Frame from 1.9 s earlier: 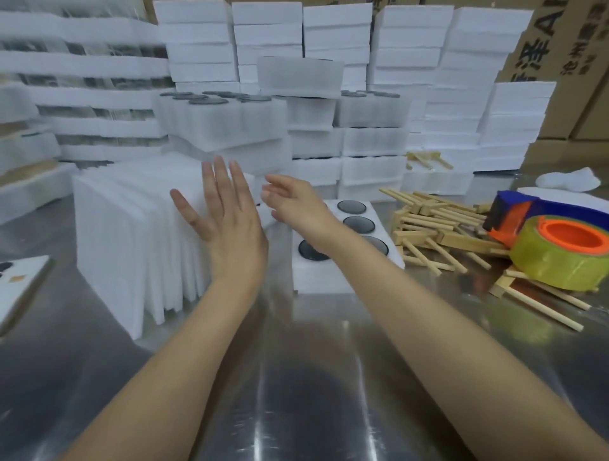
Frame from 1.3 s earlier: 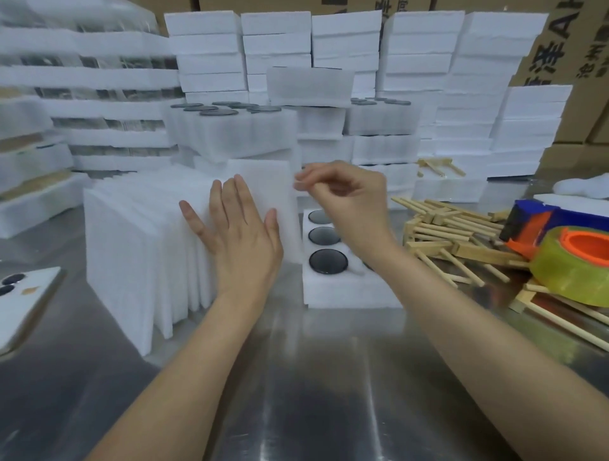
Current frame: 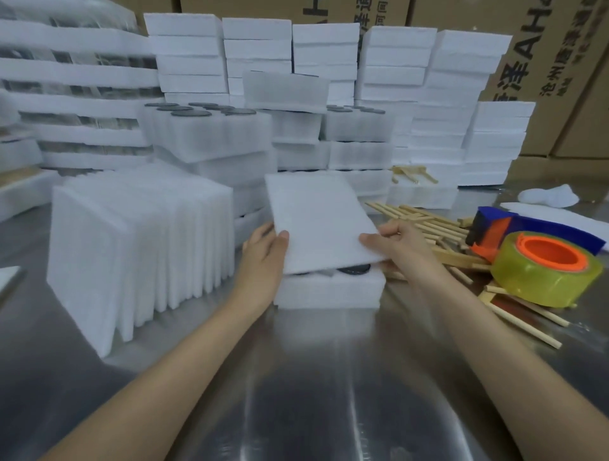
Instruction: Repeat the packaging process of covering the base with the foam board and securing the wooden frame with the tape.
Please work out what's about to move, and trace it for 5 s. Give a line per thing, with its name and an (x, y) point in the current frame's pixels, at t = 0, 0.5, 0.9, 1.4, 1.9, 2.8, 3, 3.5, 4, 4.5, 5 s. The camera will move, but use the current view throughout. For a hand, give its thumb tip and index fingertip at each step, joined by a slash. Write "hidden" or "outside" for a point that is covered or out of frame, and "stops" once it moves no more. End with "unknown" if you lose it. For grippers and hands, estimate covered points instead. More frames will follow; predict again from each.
white foam base with six jars: (329, 288) (334, 297) stops
thin white foam sheet: (319, 221) (325, 243) (328, 246) (329, 247) (333, 246) (333, 245) (329, 246) (326, 251) (327, 250) (327, 250) (335, 249)
wooden three-peg frame: hidden hidden hidden hidden (400, 244) (375, 196) (393, 194) (340, 236) (325, 235) stops
left hand: (283, 230)/(299, 225) (292, 255)/(301, 249) (296, 263)/(302, 227) (309, 255)/(307, 233) (305, 255)/(293, 227) (307, 253)/(291, 227) (308, 254)/(286, 226) (308, 255)/(304, 232) (307, 240)/(293, 227) (301, 234)/(286, 228) (293, 227)/(285, 224)
right hand: (359, 236)/(376, 233) (357, 253)/(355, 228) (361, 257)/(352, 231) (364, 243)/(354, 237) (401, 255)/(380, 232) (377, 213)/(374, 212) (359, 220)/(375, 222) (346, 253)/(339, 238) (336, 252)/(325, 245) (331, 257)/(325, 246) (446, 224)/(424, 220)

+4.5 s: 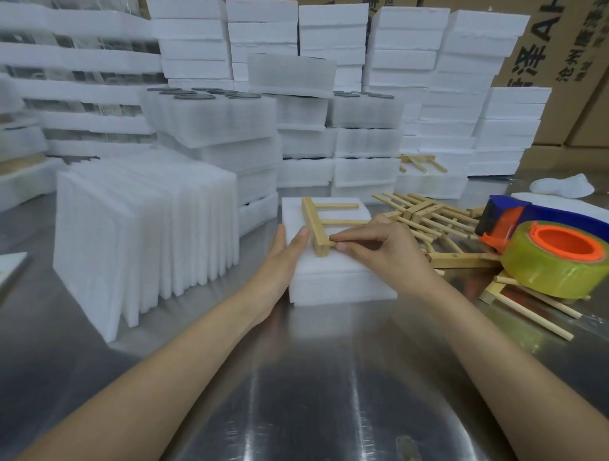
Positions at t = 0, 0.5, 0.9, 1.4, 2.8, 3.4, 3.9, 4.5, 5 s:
thin white foam sheet: (333, 237) (345, 233) stops
blue and orange tape dispenser: (549, 245) (549, 245) (539, 247) (505, 158) (390, 198) (422, 168) (405, 190) (393, 209) (394, 210)
left hand: (306, 221)/(291, 216) (298, 213)/(290, 212) (282, 218)/(310, 226) (265, 195)/(275, 187) (302, 181)/(311, 209) (253, 169)/(232, 199) (254, 194)/(248, 226) (279, 243)/(266, 260) (367, 239)/(321, 199)
right hand: (337, 245)/(331, 234) (456, 212)/(433, 208) outside (536, 177)/(525, 165) (411, 213)/(450, 124) (439, 157)/(475, 99) (425, 190)/(438, 134) (420, 215)/(421, 165) (411, 216)/(433, 159)

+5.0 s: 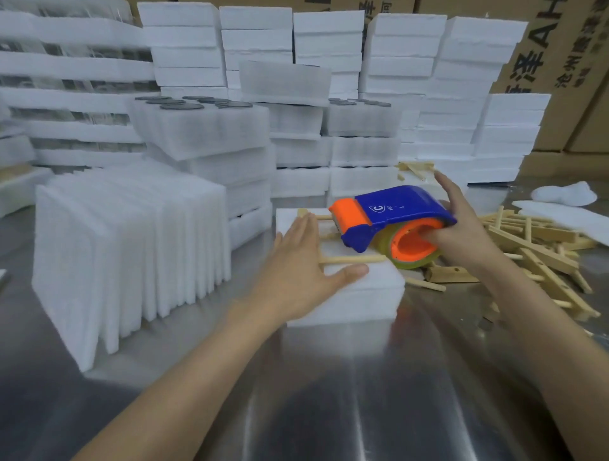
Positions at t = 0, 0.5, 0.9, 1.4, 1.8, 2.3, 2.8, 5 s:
blue and orange tape dispenser: (393, 223) (473, 210) (492, 211) (474, 220) (473, 215) (497, 226) (494, 234) (494, 234)
left hand: (364, 256)/(316, 212) (340, 253)/(314, 218) (365, 214)/(333, 233) (403, 226)/(398, 242) (404, 224)/(410, 231) (396, 238)/(391, 239) (401, 241)/(387, 220) unknown
right hand: (411, 229)/(433, 170) (501, 214)/(508, 145) (520, 213)/(521, 167) (500, 217)/(494, 175) (495, 223)/(483, 171) (517, 218)/(528, 227) (406, 258)/(409, 231) unknown

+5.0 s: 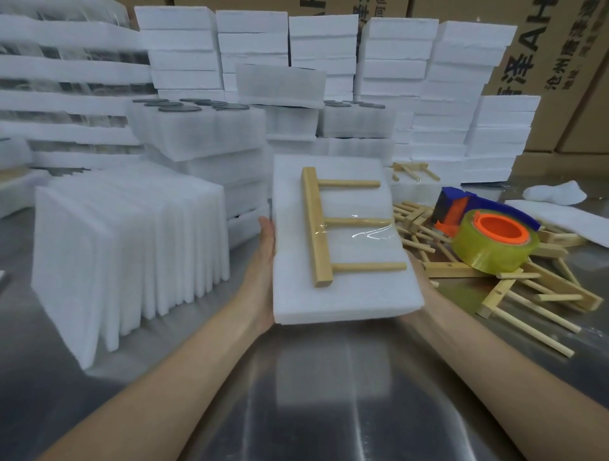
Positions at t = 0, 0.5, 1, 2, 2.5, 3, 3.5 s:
white foam base with six jars: hidden hidden (305, 280) (353, 196) (447, 113) (417, 157) (415, 162)
thin white foam sheet: hidden hidden (297, 225) (367, 155) (448, 82) (412, 139) (408, 144)
wooden three-peg frame: hidden hidden (302, 210) (388, 153) (457, 79) (408, 130) (401, 132)

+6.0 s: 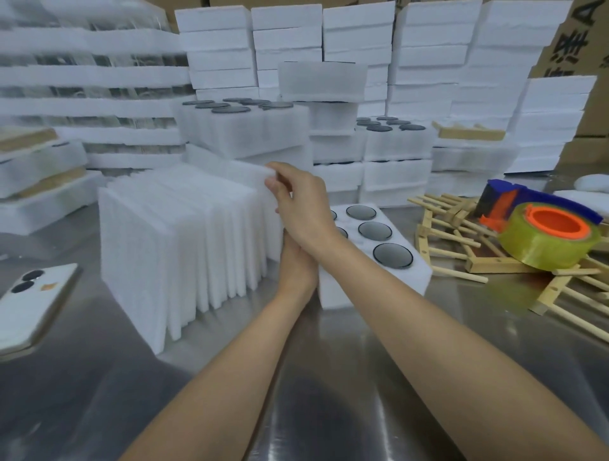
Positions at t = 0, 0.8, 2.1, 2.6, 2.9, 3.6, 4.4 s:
white foam base with six jars: (376, 252) (356, 270) (374, 292) (372, 297) (372, 296) (373, 295) (377, 297)
thin white foam sheet: (249, 190) (265, 188) (389, 249) stops
wooden three-peg frame: (440, 255) (440, 255) (440, 255) (440, 255) (440, 255) (440, 255) (439, 242)
left hand: (307, 245)/(308, 236) (331, 241)/(340, 251) (335, 242)/(321, 218) (331, 231)/(336, 225) (340, 236)/(320, 221) (338, 235)/(309, 217) (353, 244)/(316, 219)
right hand: (273, 179)/(266, 168) (308, 147)/(286, 107) (402, 224)/(403, 226) (398, 247)/(393, 221) (398, 236)/(397, 219) (390, 238)/(390, 220) (424, 257)/(405, 244)

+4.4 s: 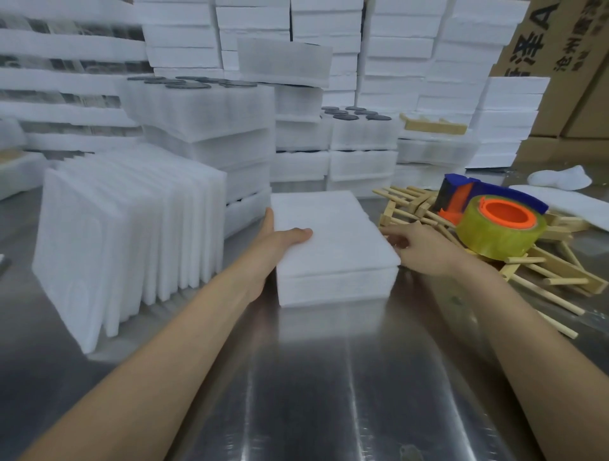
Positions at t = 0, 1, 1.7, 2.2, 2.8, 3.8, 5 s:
blue and orange tape dispenser: (494, 217) (494, 217) (494, 217) (494, 217) (524, 185) (393, 170) (460, 186)
thin white foam sheet: (330, 232) (327, 237) (346, 235) (358, 235) (358, 243) stops
wooden three-peg frame: (398, 231) (325, 220) (338, 225) stops
left hand: (313, 233)/(278, 208) (281, 212)/(277, 211) (280, 206)/(311, 218) (286, 211)/(316, 221) (281, 199)/(289, 198) (305, 162)/(328, 177) (243, 164)/(244, 195)
right hand: (385, 247)/(367, 233) (334, 236)/(312, 222) (372, 198)/(351, 209) (535, 197)/(544, 191) (566, 180)/(601, 182) (425, 187)/(410, 164) (471, 189)/(522, 136)

